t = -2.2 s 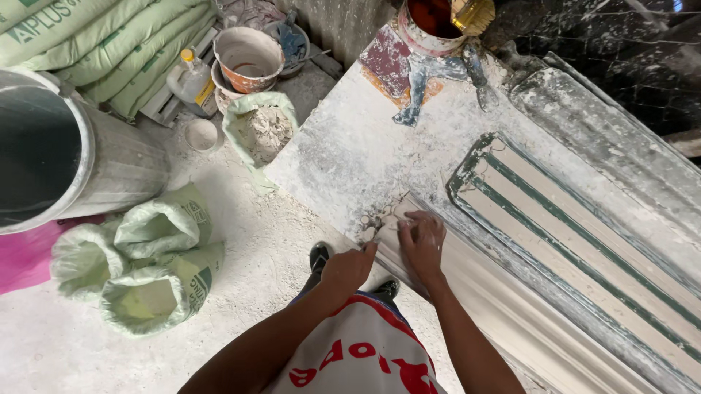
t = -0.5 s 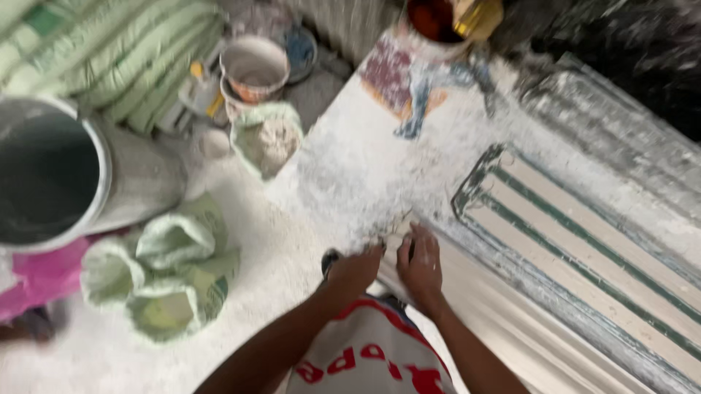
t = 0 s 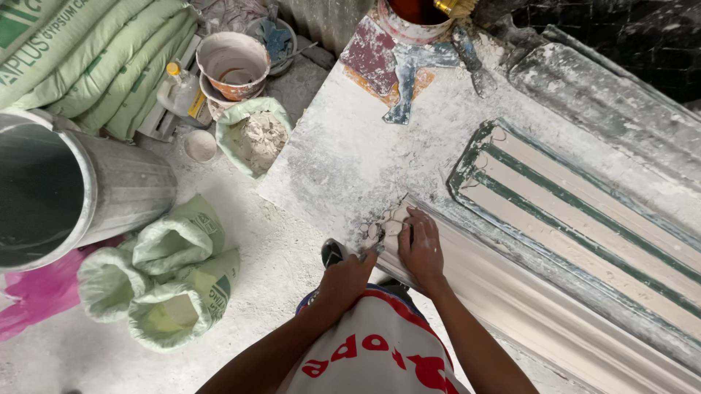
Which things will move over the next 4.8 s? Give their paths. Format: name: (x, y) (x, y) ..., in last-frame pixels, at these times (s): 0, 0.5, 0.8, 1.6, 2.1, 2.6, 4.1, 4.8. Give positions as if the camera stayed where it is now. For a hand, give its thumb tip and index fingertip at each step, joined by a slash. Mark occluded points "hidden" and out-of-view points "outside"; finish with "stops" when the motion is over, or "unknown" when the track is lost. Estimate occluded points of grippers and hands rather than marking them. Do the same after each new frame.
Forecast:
putty knife with purple and yellow handle: (370, 246) (371, 247) (376, 240) (375, 240) (374, 240) (379, 235) hidden hidden
left hand: (362, 272)/(363, 254) (372, 268)/(370, 254) (367, 260)/(371, 246) (379, 244)/(377, 241) (370, 254)/(375, 246) (375, 258)/(379, 242) (379, 254)/(380, 245) (375, 260)/(375, 248)

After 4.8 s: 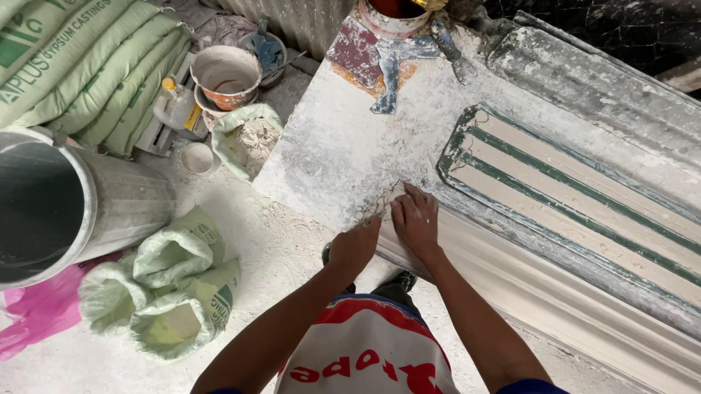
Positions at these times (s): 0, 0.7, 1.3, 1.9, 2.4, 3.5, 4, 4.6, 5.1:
putty knife with purple and yellow handle: hidden hidden (373, 222) (374, 220) (381, 215) (368, 210) (368, 204) (368, 197) (363, 205)
left hand: (369, 236)/(368, 225) (378, 225)/(378, 216) (364, 234)/(363, 217) (372, 222)/(369, 216) (368, 224)/(372, 211) (384, 196)/(381, 192) (389, 214)/(381, 210) (393, 189)/(388, 187) (389, 211)/(381, 203)

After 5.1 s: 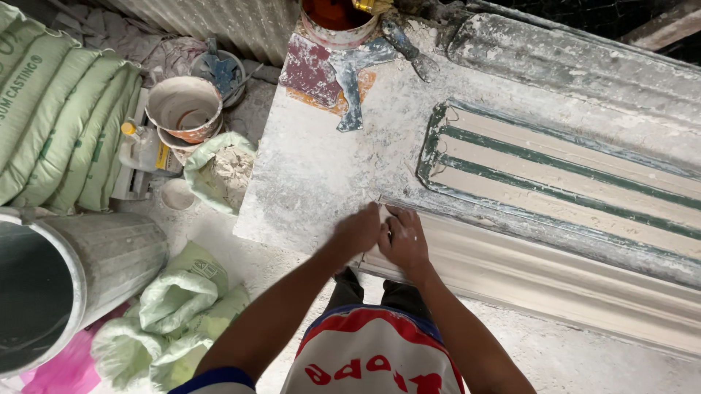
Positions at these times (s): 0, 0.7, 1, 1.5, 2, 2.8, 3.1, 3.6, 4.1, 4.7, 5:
putty knife with purple and yellow handle: (353, 224) (349, 235) (366, 232) (396, 227) (472, 238) (391, 220) (412, 229) (409, 226) (437, 219) (486, 237) (443, 227)
left hand: (381, 227)/(372, 220) (370, 218)/(364, 217) (379, 233)/(373, 225) (392, 222)/(383, 210) (448, 242)/(447, 225) (357, 237)/(362, 205) (422, 241)/(419, 231) (372, 226)/(400, 217) (423, 209)/(430, 208) (470, 232)/(478, 230) (423, 217)/(445, 218)
right hand: (384, 228)/(387, 224) (384, 229)/(388, 224) (385, 231)/(389, 227) (411, 272)/(416, 236) (486, 251)/(476, 233) (403, 233)/(397, 210) (423, 280)/(422, 237) (522, 303)/(566, 299) stops

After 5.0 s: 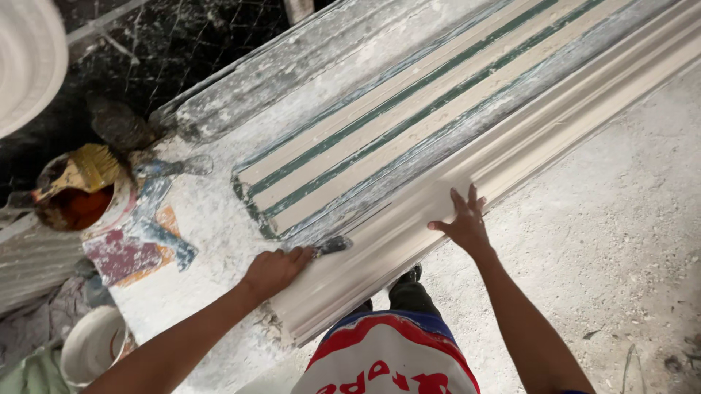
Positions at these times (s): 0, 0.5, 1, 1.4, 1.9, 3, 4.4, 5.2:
putty knife with purple and yellow handle: (320, 250) (419, 180) (488, 142) (516, 128) (537, 108) (682, 25) outside outside
left hand: (299, 260)/(314, 243) (400, 191)/(402, 180) (468, 152)/(475, 138) (495, 139)/(499, 126) (518, 119)/(524, 105) (675, 30)/(672, 28) outside outside
right hand: (428, 229)/(453, 189) (463, 205)/(478, 176) (535, 163)/(550, 124) (535, 165)/(551, 123) (545, 151)/(559, 115) (688, 62)/(685, 52) outside outside

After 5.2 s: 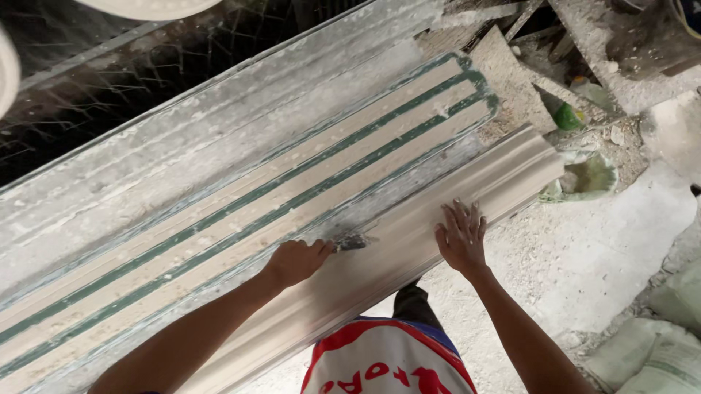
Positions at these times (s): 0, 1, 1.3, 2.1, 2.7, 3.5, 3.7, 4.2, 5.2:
putty knife with purple and yellow handle: (341, 244) (451, 183) (449, 186) (463, 175) (462, 180) (509, 155) (493, 163) (529, 140) (404, 247)
left hand: (316, 254)/(329, 239) (432, 191)/(437, 181) (432, 195)/(437, 184) (444, 182)/(453, 171) (445, 189)/(452, 176) (489, 164)/(495, 153) (480, 168)/(486, 160) (513, 146)/(510, 143) (413, 253)/(398, 241)
right hand: (437, 228)/(445, 206) (522, 166)/(527, 146) (539, 156)/(546, 138) (549, 151)/(555, 141) (555, 150)/(560, 141) (552, 151)/(560, 142) (551, 151)/(558, 141) (541, 154)/(550, 145) (538, 138)/(542, 118)

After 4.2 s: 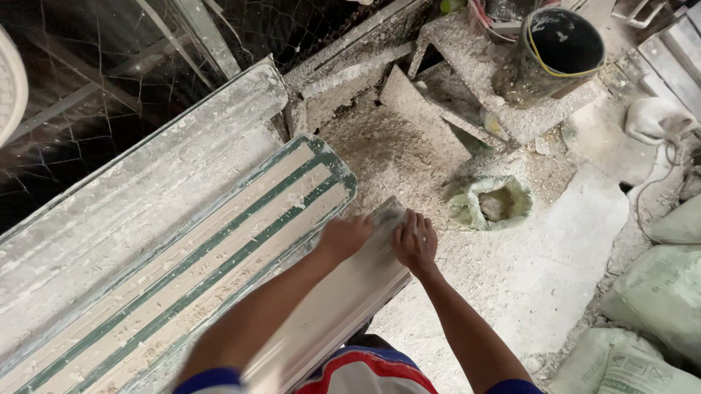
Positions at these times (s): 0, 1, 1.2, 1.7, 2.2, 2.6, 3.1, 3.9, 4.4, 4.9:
putty knife with purple and yellow handle: (378, 220) (234, 387) outside outside outside outside outside outside outside outside
left hand: (361, 230)/(360, 226) (242, 393)/(227, 380) outside outside outside outside outside outside outside outside
right hand: (400, 227)/(411, 213) (398, 208)/(396, 188) (340, 241)/(338, 226) outside outside outside outside outside outside outside

